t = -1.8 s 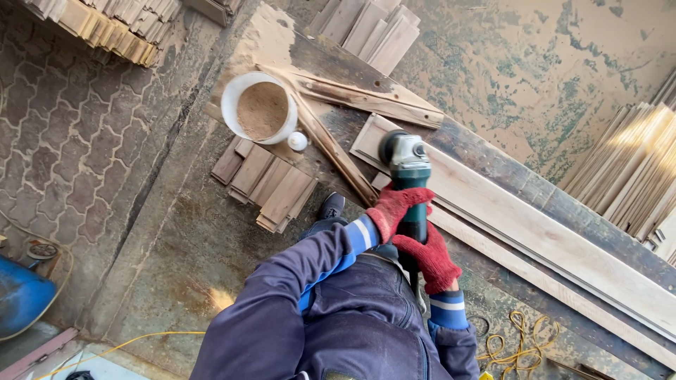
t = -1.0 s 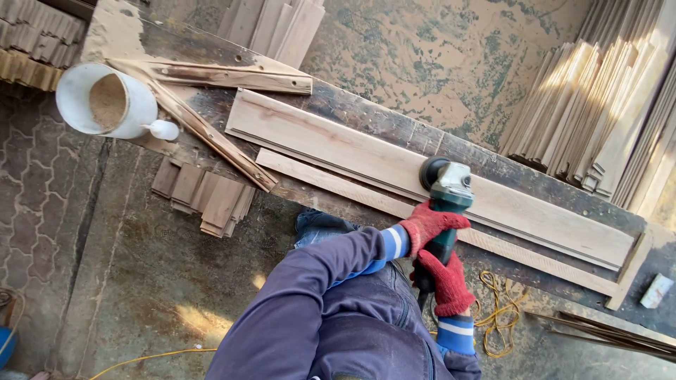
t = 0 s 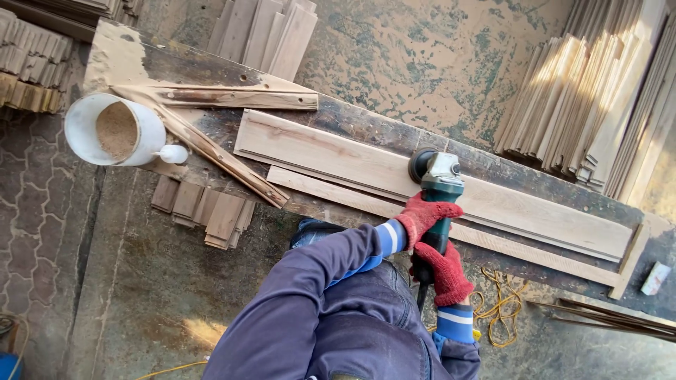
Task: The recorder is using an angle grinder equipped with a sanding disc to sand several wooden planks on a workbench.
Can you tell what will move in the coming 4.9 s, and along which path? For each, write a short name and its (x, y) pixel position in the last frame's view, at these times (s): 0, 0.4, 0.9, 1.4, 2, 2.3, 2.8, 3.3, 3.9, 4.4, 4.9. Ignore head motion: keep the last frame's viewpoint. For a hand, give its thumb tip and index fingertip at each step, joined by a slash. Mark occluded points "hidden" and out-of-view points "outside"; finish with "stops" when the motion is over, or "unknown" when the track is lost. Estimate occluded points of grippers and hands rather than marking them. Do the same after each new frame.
teal angle grinder with sanding disc: (437, 207) (355, 182) (399, 193) (468, 232) (398, 206) (400, 207) (473, 233) (415, 213) (478, 231) (431, 210) (481, 226)
left hand: (458, 213)/(444, 199) (377, 173)/(367, 170) (419, 193)/(408, 187) (486, 244)/(478, 233) (422, 213)/(409, 203) (425, 208)/(411, 201) (491, 244)/(469, 224) (278, 142)/(258, 119) (280, 146)/(260, 120) stops
right hand: (412, 243)/(423, 245) (342, 226)/(361, 216) (379, 243)/(395, 234) (442, 269)/(440, 264) (387, 250)/(399, 244) (389, 237)/(400, 228) (444, 247)/(453, 241) (388, 239)/(406, 223) (452, 244)/(465, 238) (403, 236)/(422, 220) (456, 241)/(469, 234)

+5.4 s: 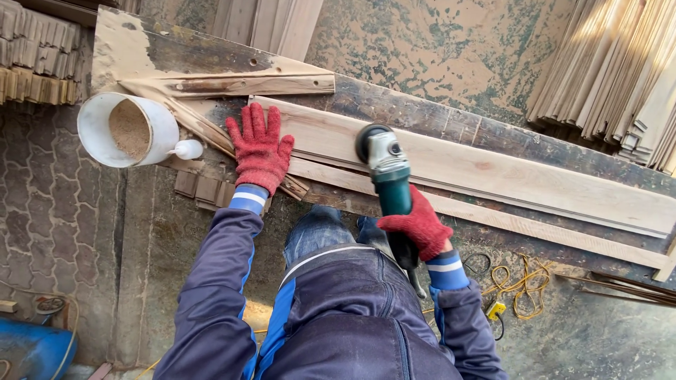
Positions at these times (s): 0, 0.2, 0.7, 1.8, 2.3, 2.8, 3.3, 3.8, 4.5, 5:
teal angle grinder with sanding disc: (393, 190) (390, 198) (520, 230) (510, 206) (444, 187) (460, 179) (475, 191) (504, 203) (402, 191) (380, 196)
right hand: (373, 227)/(391, 192) (370, 236)/(387, 200) (489, 247)/(503, 234) (479, 227)/(492, 214) (419, 214)/(437, 193) (430, 209)/(445, 188) (453, 209)/(465, 202) (476, 232)/(485, 208) (377, 223)/(397, 192) (352, 231)/(373, 199)

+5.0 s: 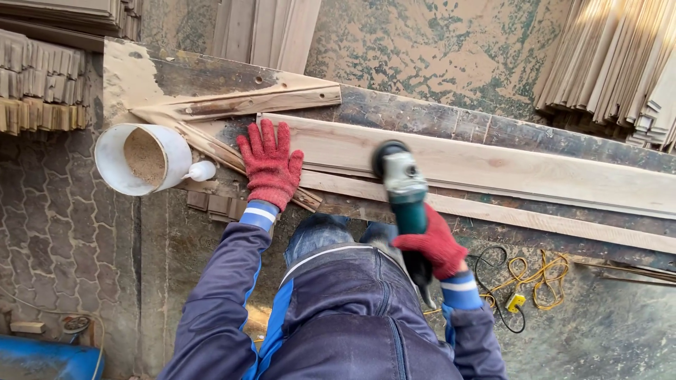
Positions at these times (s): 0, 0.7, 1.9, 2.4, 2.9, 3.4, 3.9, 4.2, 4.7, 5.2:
teal angle grinder with sanding disc: (408, 209) (452, 204) (442, 191) (495, 195) (616, 263) (601, 290) (625, 291) (629, 294) (644, 293) (613, 264)
long wide pale wooden plank: (473, 168) (473, 168) (473, 168) (473, 168) (476, 146) (494, 152) outside outside (469, 126) (463, 139)
right hand: (384, 247)/(400, 212) (428, 229)/(444, 206) (422, 220)/(437, 196) (467, 227)/(476, 198) (596, 278)/(586, 260) (588, 300)/(583, 277) (610, 303)/(604, 279) (616, 305)/(609, 281) (620, 303)/(615, 279) (599, 281)/(593, 255)

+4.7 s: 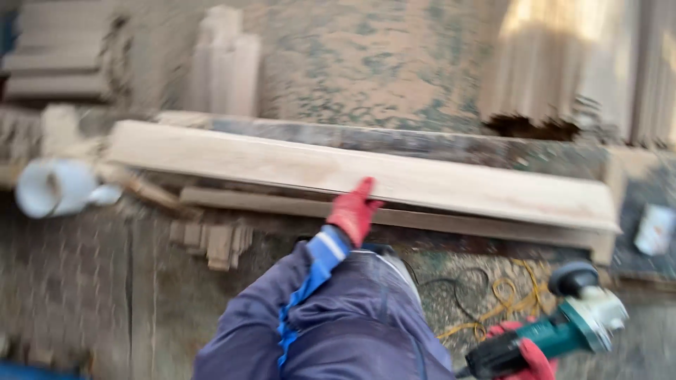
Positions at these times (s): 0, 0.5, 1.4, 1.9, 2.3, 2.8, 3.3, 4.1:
teal angle grinder with sanding disc: (555, 332) (543, 299) (537, 321) (403, 280) (302, 249) (275, 237) (303, 241) (253, 228)
long wide pale wooden plank: (364, 176) (367, 188) (362, 195) (376, 191) stops
left hand: (367, 182)/(368, 178) (370, 215)/(366, 199) (390, 207)/(378, 173) (206, 202)/(176, 190) (200, 211)/(190, 199) (281, 247)/(289, 225) (302, 250)/(316, 235) (248, 235)/(260, 224)
right hand: (526, 347)/(529, 317) (530, 321)/(525, 291) (515, 341)/(518, 312) unknown

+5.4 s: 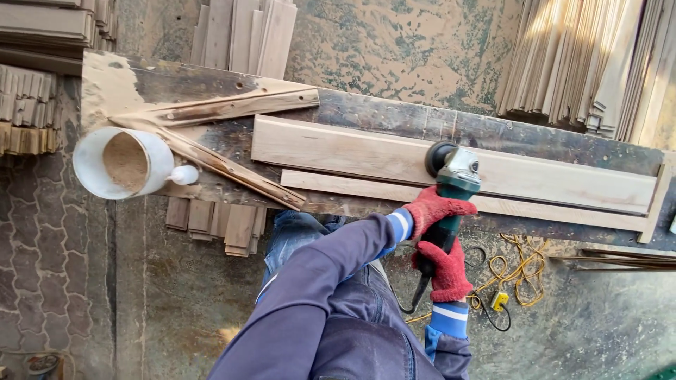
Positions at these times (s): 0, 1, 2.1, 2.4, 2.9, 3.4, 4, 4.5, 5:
teal angle grinder with sanding disc: (450, 205) (394, 188) (355, 186) (400, 195) (312, 179) (308, 175) (329, 184) (316, 192) (451, 209)
left hand: (474, 211)/(459, 195) (413, 200)/(399, 187) (377, 194)/(367, 187) (418, 208)/(406, 191) (332, 187)/(325, 179) (327, 179)/(321, 175) (352, 194)/(343, 183) (343, 205)/(339, 193) (471, 225)/(457, 205)
right hand: (417, 244)/(432, 238) (370, 237)/(387, 229) (337, 238)/(355, 227) (367, 236)/(382, 234) (300, 234)/(320, 223) (299, 233)/(319, 220) (313, 233)/(334, 226) (305, 243)/(328, 229) (411, 245)/(423, 240)

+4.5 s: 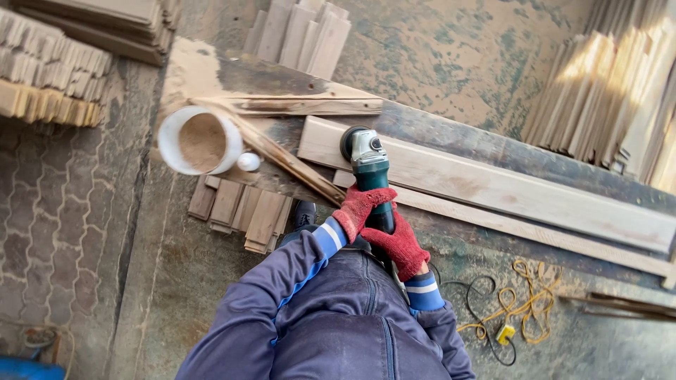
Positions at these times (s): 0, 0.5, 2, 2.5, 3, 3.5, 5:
teal angle grinder with sanding disc: (373, 185) (495, 222) (347, 190) (466, 217) (439, 213) (460, 228) (398, 194)
left hand: (402, 200)/(396, 189) (513, 239)/(497, 219) (366, 202)/(365, 198) (485, 235)/(469, 215) (468, 222)/(449, 210) (487, 239)/(467, 223) (421, 189)/(405, 182)
right hand: (356, 233)/(374, 223) (454, 250)/(464, 248) (339, 244)/(353, 226) (427, 253)/(438, 247) (416, 262)/(429, 250) (425, 268)/(436, 258) (379, 241)/(393, 232)

